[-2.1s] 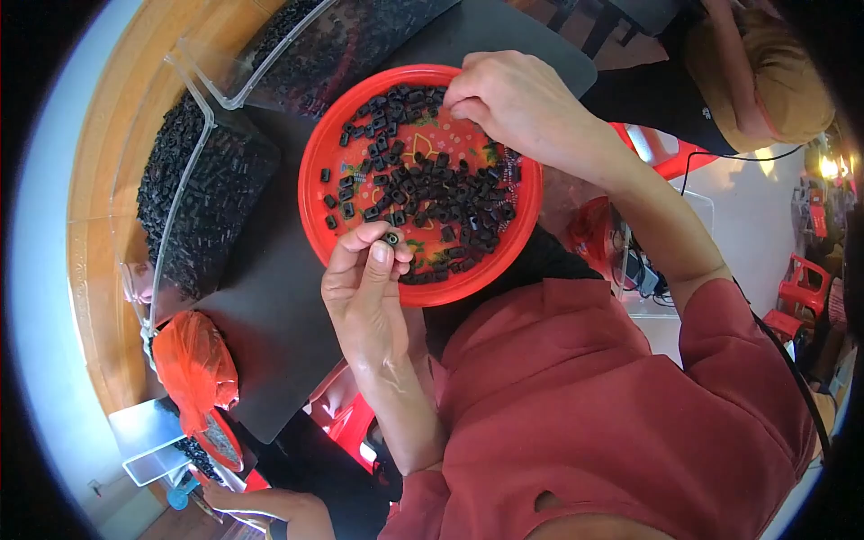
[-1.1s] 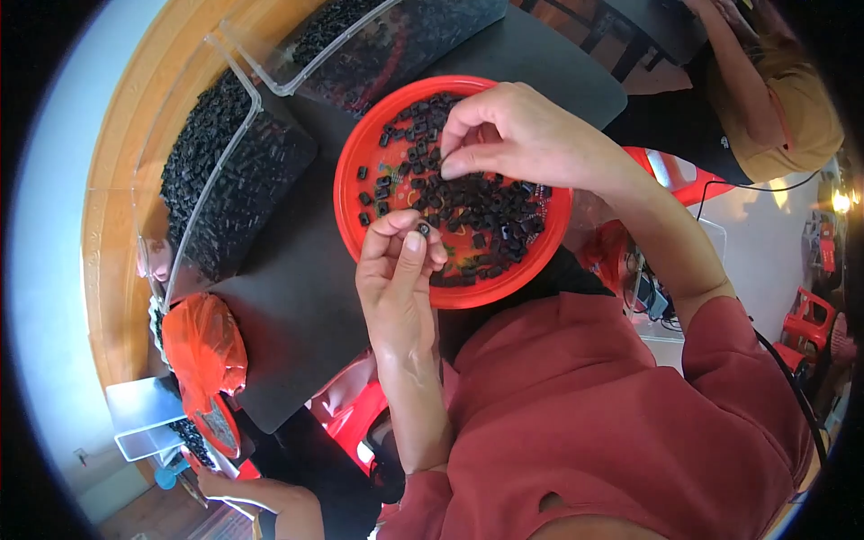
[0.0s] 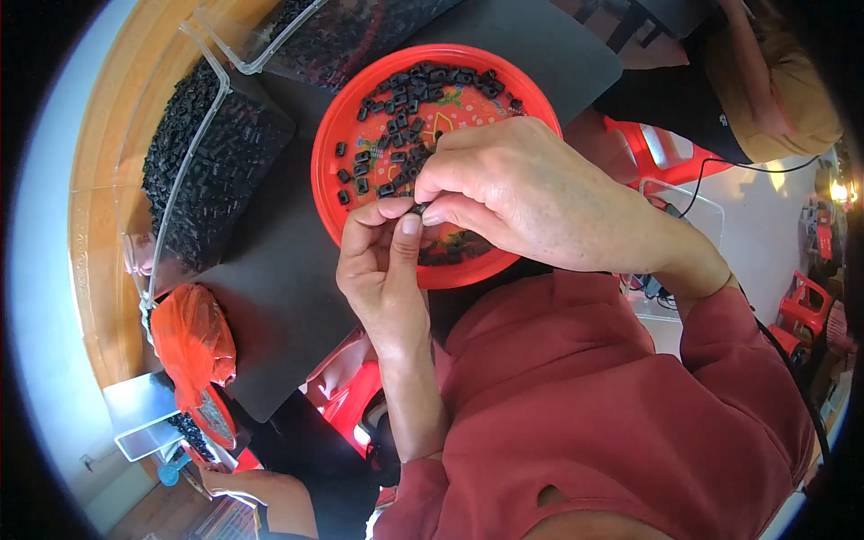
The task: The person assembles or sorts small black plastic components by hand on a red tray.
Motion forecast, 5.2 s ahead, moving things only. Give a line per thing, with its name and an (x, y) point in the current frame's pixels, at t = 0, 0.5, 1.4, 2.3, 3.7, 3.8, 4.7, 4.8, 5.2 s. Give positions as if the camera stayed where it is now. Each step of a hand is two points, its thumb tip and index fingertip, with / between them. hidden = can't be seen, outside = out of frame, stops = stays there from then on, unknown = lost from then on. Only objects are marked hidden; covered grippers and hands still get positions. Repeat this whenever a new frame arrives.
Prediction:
small black plastic housing: (417, 211) (416, 211) (411, 208) (454, 237) (447, 228) (453, 229) hidden hidden hidden
small black plastic insert: (423, 207) (423, 203) (417, 200) (457, 232) (450, 224) (456, 225) hidden hidden hidden
left hand: (410, 217)/(402, 202) (411, 216)/(403, 205) (406, 215)/(398, 207) (446, 239)/(438, 238) (441, 232)/(432, 233) (444, 234)/(435, 235) (143, 172)/(134, 162) (227, 143)/(217, 130) (433, 137)/(425, 124)
right hand: (446, 212)/(445, 197) (440, 209)/(436, 200) (434, 204)/(428, 199) (471, 231)/(465, 229) (469, 227)/(467, 226) (471, 229)/(471, 227) (548, 117)/(538, 118) (560, 103)/(551, 106) (528, 104)/(531, 100)

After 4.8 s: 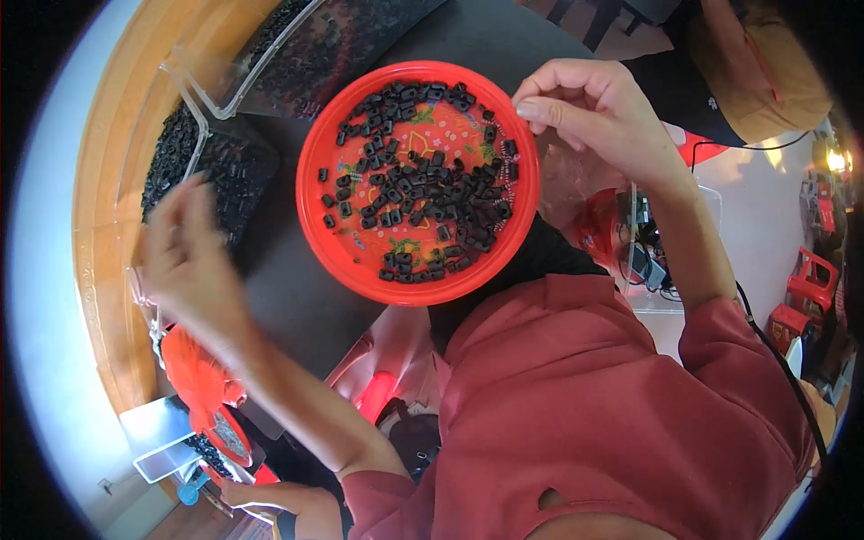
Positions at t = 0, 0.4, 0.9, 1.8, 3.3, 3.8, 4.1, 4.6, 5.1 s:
small black plastic housing: hidden hidden (393, 155) (402, 191) (341, 228) (346, 229) stops
left hand: (208, 187)/(198, 175) (407, 157)/(398, 144) (385, 161)/(389, 159) (399, 194)/(390, 183) (336, 240)/(332, 229) (338, 240)/(336, 229) stops
right hand: (525, 110)/(519, 114) (497, 114)/(501, 108) (486, 115)/(482, 110) (407, 199)/(370, 157) (441, 133)/(420, 136) (440, 102)/(414, 95) (462, 89)/(449, 87) (415, 101)/(392, 92) (464, 59)/(454, 57)

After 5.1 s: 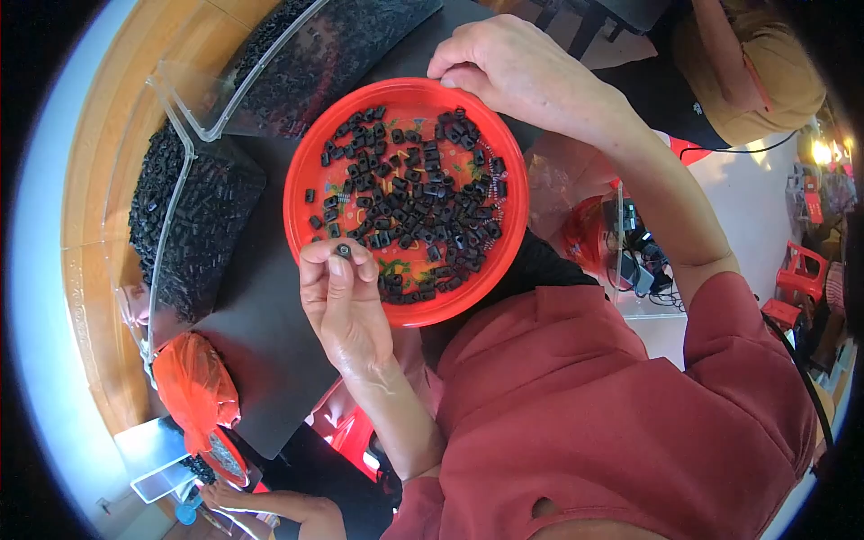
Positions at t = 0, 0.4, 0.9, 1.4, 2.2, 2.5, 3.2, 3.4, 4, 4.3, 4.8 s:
small black plastic housing: (343, 251) (344, 254) (344, 255) (347, 255) (379, 242) (390, 243) (379, 246) (379, 241) (383, 242) (421, 256) hidden
small black plastic insert: hidden hidden hidden hidden (378, 219) (386, 233) (375, 229) (381, 233) (385, 236) (425, 250) hidden
left hand: (336, 264)/(333, 250) (335, 264)/(335, 253) (335, 263)/(336, 254) (340, 264)/(339, 253) (360, 243)/(366, 222) (377, 242)/(377, 224) (373, 249)/(369, 229) (373, 248)/(364, 232) (382, 250)/(375, 248) (415, 263)/(406, 259) (190, 269)/(181, 258)
right hand: (454, 77)/(444, 75) (419, 91)/(409, 87) (390, 91)/(385, 92) (363, 122)/(357, 121) (393, 231)/(334, 207) (398, 246)/(337, 228) (396, 232)/(393, 219) (396, 241)/(394, 228) (401, 247)/(406, 244) (431, 265)/(440, 253) (502, 106)/(496, 114)

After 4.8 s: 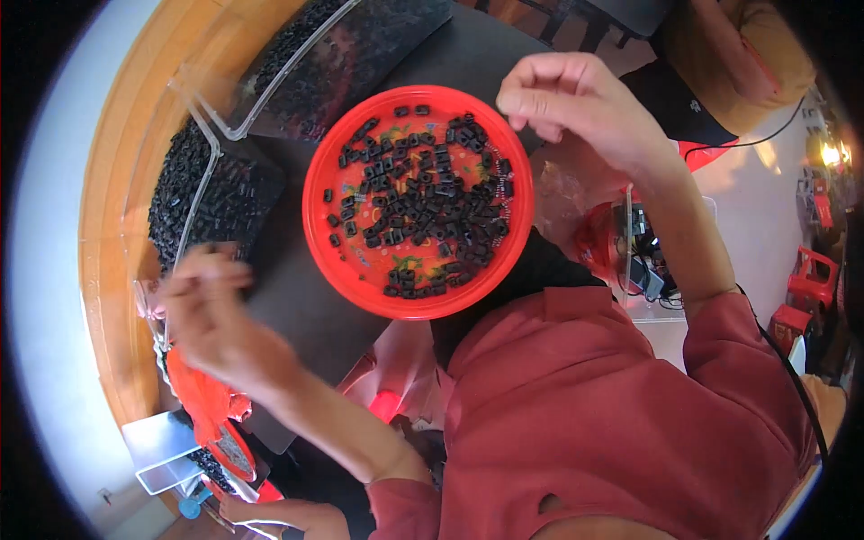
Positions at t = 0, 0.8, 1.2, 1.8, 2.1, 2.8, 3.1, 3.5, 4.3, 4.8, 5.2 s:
small black plastic housing: hidden hidden hidden hidden (413, 194) (394, 212) (402, 210) (398, 212) (403, 217) (360, 224) (368, 223)
small metal spring: hidden hidden hidden hidden hidden hidden hidden (422, 203) (405, 210) (360, 223) (368, 221)
left hand: (214, 256)/(205, 246) (391, 219)/(386, 213) (396, 223)/(392, 215) (397, 215)/(386, 198) (416, 194)/(412, 169) (397, 217)/(388, 192) (403, 217)/(394, 192) (401, 219)/(395, 201) (392, 221)/(389, 208) (348, 237)/(349, 217) (355, 236)/(355, 215)
right hand: (505, 110)/(501, 119) (439, 131)/(434, 128) (488, 131)/(492, 122) (472, 149)/(467, 136) (442, 178)/(434, 170) (485, 129)/(493, 125) (487, 145)/(493, 140) (446, 208)/(450, 196) (418, 189)/(419, 180) (487, 113)/(481, 108) (480, 154)/(479, 141)

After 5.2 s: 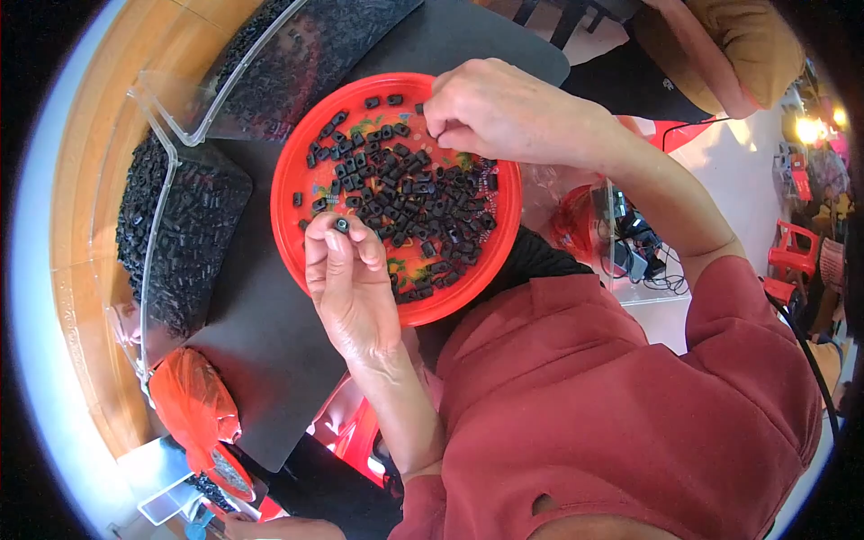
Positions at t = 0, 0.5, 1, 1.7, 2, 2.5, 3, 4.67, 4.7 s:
small black plastic housing: (342, 225) (363, 220) (365, 214) (375, 218) (382, 219) (425, 225) (444, 251) (328, 255) (329, 256)
small metal spring: (342, 224) (363, 219) hidden hidden hidden hidden hidden (328, 254) (328, 255)
small black plastic insert: hidden hidden (361, 202) (375, 208) (386, 210) (427, 218) (446, 245) hidden hidden
left hand: (328, 241)/(327, 218) (345, 229)/(346, 213) (357, 222)/(357, 214) (373, 224)/(365, 220) (377, 224)/(370, 220) (415, 233)/(409, 232) (432, 257)/(429, 257) (316, 273)/(311, 245) (317, 273)/(312, 246)
right hand: (458, 143)/(456, 129) (411, 201)/(414, 188) (379, 201)/(357, 184) (396, 207)/(389, 198) (412, 213)/(409, 205) (444, 226)/(444, 217) (457, 250)/(454, 246) (460, 208)/(457, 204) (454, 198)/(449, 193)

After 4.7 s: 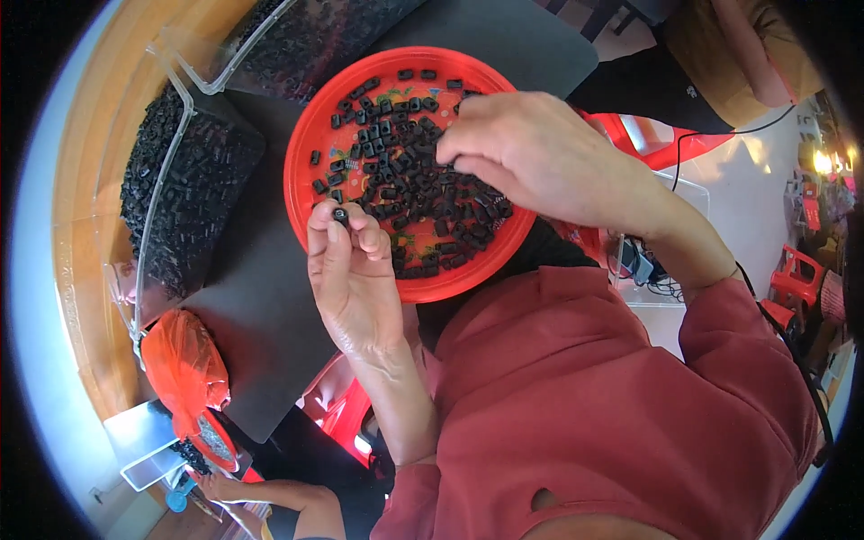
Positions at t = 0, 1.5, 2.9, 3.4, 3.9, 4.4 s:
small black plastic housing: (340, 216) (348, 213) (376, 199) (386, 208) (390, 212) (405, 214)
small black plastic insert: hidden hidden (377, 188) (390, 201) (393, 206) (407, 209)
left hand: (327, 232)/(324, 204) (336, 228)/(335, 207) (368, 209)/(363, 191) (381, 211)/(372, 200) (389, 220)/(375, 211) (402, 223)/(390, 219)
right hand: (475, 170)/(470, 166) (401, 139)/(406, 124) (403, 189)/(401, 181) (407, 200)/(407, 196) (412, 208)/(403, 207) (424, 216)/(423, 213)

